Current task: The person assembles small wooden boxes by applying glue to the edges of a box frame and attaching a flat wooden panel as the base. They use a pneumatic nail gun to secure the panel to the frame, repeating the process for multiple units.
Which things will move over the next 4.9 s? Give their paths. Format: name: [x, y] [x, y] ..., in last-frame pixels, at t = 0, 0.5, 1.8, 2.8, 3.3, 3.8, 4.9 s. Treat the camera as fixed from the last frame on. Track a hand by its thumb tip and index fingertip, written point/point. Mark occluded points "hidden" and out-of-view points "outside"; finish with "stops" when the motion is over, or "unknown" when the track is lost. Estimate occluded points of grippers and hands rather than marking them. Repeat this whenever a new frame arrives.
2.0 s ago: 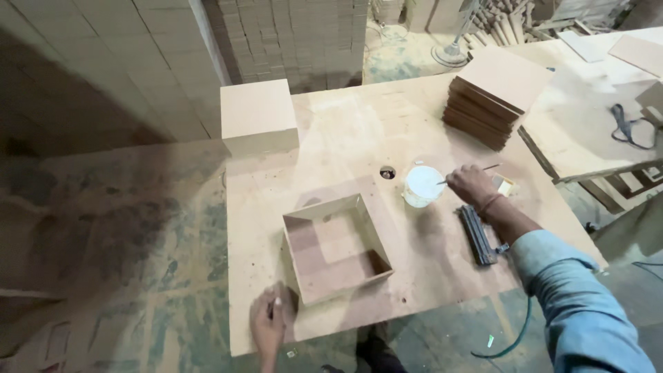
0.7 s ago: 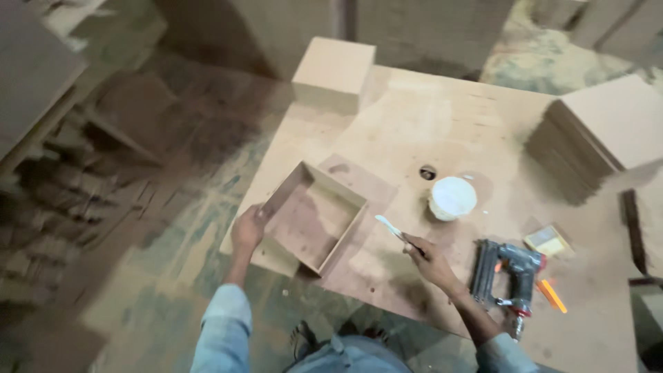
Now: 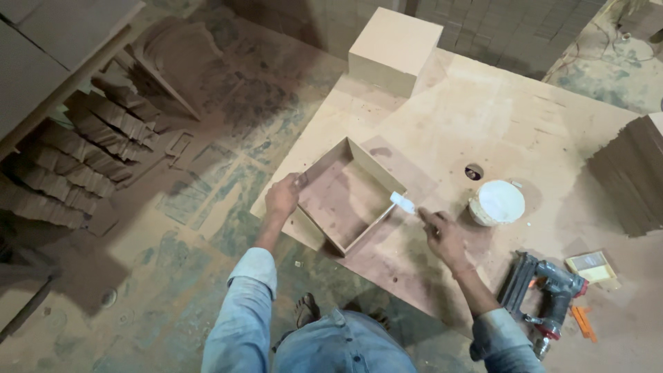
square wooden box frame: [349, 196] [349, 199] [369, 216] [378, 225] [381, 211] stops
glue spreader stick: [416, 212] [373, 272] [367, 289] [345, 299] [418, 282] [365, 281] [360, 288]
left hand: [296, 184]/[299, 172] [300, 195]/[297, 185] [333, 243]/[338, 227] [325, 228]/[337, 210] [346, 234]/[346, 226] [288, 225]/[287, 219] [320, 216]/[321, 212]
right hand: [425, 232]/[416, 214] [388, 284]/[382, 262] [363, 304]/[376, 287] [349, 313]/[355, 286] [410, 285]/[429, 273] [364, 297]/[376, 279] [359, 299]/[360, 276]

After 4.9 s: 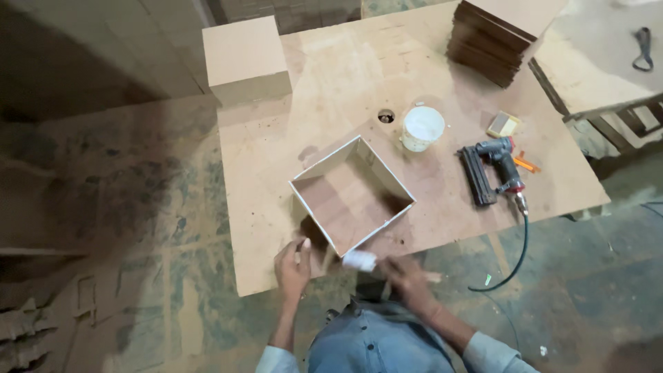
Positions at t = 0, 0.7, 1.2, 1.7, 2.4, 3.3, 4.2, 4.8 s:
glue spreader stick: [387, 268] [441, 112] stops
flat square wooden panel: [518, 12] [518, 12] outside [461, 111] [436, 103] [363, 188] stops
left hand: [307, 243]/[304, 239] [317, 204]/[304, 197] [316, 234]/[307, 231] [319, 233]/[308, 229] [317, 245]/[307, 239] [358, 240]/[322, 216] [358, 242]/[327, 219] [346, 247]/[334, 230]
right hand: [392, 277]/[379, 260] [439, 111]/[427, 85] [520, 29]/[528, 17] [523, 128]/[520, 117] [471, 104]/[473, 97] [405, 191]/[403, 174] [405, 191]/[408, 173] [426, 221]/[425, 212]

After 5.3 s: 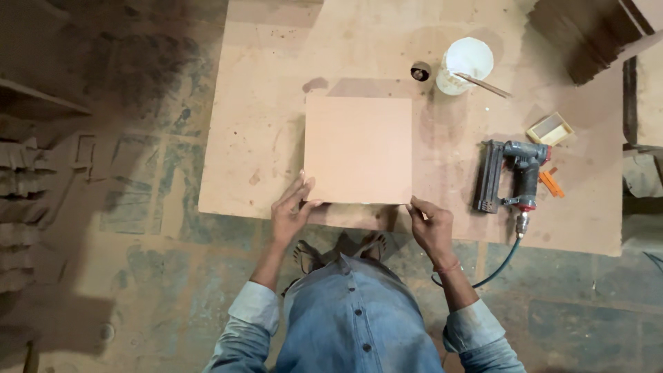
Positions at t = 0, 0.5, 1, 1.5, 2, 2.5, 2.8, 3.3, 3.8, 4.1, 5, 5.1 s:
square wooden box frame: [357, 153] [356, 154] [355, 153] [352, 155] [353, 156] [353, 155] [351, 155] [347, 155] [352, 155] [357, 152] [338, 177] [338, 177]
flat square wooden panel: [358, 149] [358, 150] [359, 150] [355, 153] [356, 152] [355, 152] [354, 152] [349, 151] [352, 152] [357, 150] [335, 176] [334, 176]
pneumatic nail gun: [513, 174] [514, 172] [498, 207] [432, 239] [410, 236] [385, 233] [364, 236] [328, 230] [409, 235] [487, 231] [458, 157] [455, 157]
left hand: [317, 201]/[309, 180] [315, 202]/[307, 181] [318, 202]/[310, 181] [322, 203]/[314, 181] [324, 202]/[316, 181] [321, 201]/[317, 181] [316, 201]/[316, 183] [305, 200]/[312, 181] [315, 196]/[314, 183] [407, 132]/[389, 98] [408, 161]/[403, 145] [408, 158]/[403, 146]
right hand: [409, 205]/[411, 197] [508, 183]/[528, 176] [494, 211]/[493, 212] [432, 251]/[433, 245] [410, 255]/[414, 242] [387, 252]/[394, 240] [368, 256]/[374, 243] [334, 251]/[341, 235] [408, 253]/[416, 248] [476, 244]/[479, 234] [465, 175]/[456, 161] [462, 175]/[454, 162]

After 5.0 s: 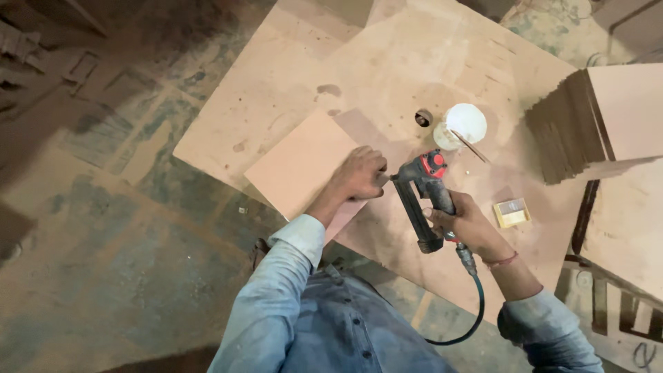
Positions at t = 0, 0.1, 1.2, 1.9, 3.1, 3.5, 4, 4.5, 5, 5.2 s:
square wooden box frame: [316, 178] [315, 178] [320, 180] [315, 182] [334, 159] stops
flat square wooden panel: [314, 174] [313, 174] [319, 175] [316, 177] [337, 156] stops
pneumatic nail gun: [425, 195] [422, 194] [402, 213] [374, 239] [449, 200] [441, 180] [426, 195] [414, 205] [387, 222] [388, 221]
left hand: [383, 187]/[383, 172] [383, 184]/[383, 172] [342, 229]/[342, 197] [324, 249]/[313, 223] [385, 191]/[386, 166] [381, 191]/[385, 168] [372, 197]/[372, 180] [351, 213]/[352, 193] [339, 224]/[334, 204] [340, 225]/[335, 205]
right hand: [426, 214]/[423, 201] [423, 213]/[421, 201] [408, 237]/[405, 224] [385, 266]/[379, 244] [449, 221]/[447, 207] [444, 201]/[440, 186] [432, 218]/[428, 202] [419, 228]/[416, 213] [398, 246]/[392, 229] [399, 248]/[394, 232]

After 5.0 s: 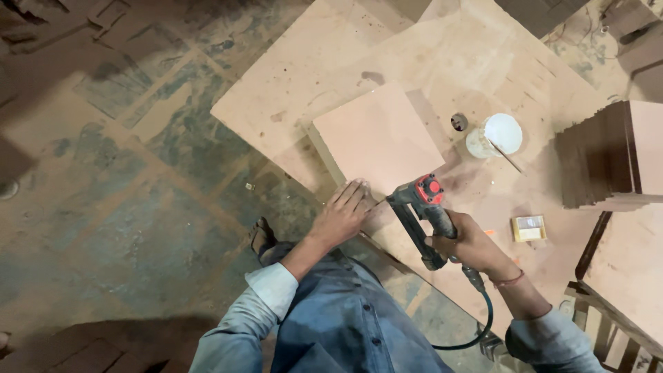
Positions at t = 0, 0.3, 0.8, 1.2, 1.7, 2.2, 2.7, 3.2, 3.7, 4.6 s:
square wooden box frame: [373, 151] [373, 150] [398, 159] [400, 166] [401, 165] [400, 164] [399, 162] [397, 164] [402, 167] [402, 169]
flat square wooden panel: [378, 146] [379, 145] [401, 159] [404, 165] stops
pneumatic nail gun: [421, 216] [422, 215] [450, 241] [448, 261] [448, 262] [418, 247] [388, 235] [461, 261] [451, 265] [473, 250]
left hand: [367, 211]/[366, 191] [369, 212]/[366, 191] [358, 195]/[361, 168] [354, 202]/[358, 185] [355, 202]/[359, 186] [353, 199]/[360, 185] [345, 198]/[359, 185] [349, 205]/[356, 187] [349, 202]/[354, 188] [370, 143]/[366, 123]
right hand: [429, 241]/[423, 224] [429, 243]/[425, 227] [451, 264]/[451, 256] [443, 278]/[445, 261] [440, 279]/[445, 262] [412, 266]/[417, 253] [383, 254]/[386, 244] [446, 276]/[449, 265] [445, 281]/[448, 267] [474, 227]/[483, 216]

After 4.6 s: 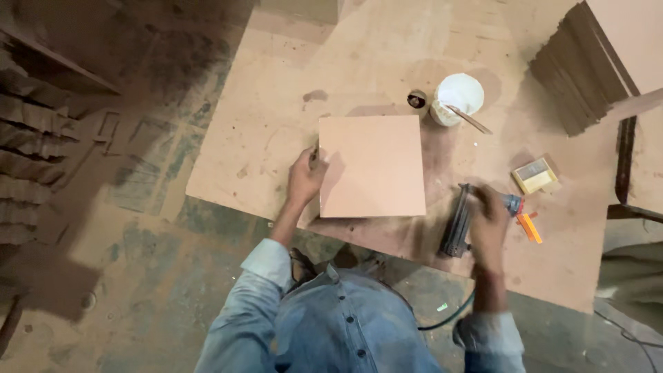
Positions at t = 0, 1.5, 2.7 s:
square wooden box frame: [371, 169] [339, 195] [337, 177]
glue spreader stick: [467, 118] [457, 94] [496, 136]
flat square wooden panel: [371, 166] [335, 188] [335, 179]
left hand: [329, 159]/[320, 141] [282, 211]/[277, 195] [287, 186]/[285, 181]
right hand: [465, 198]/[473, 183] [467, 92]/[472, 95] [508, 140]/[502, 151]

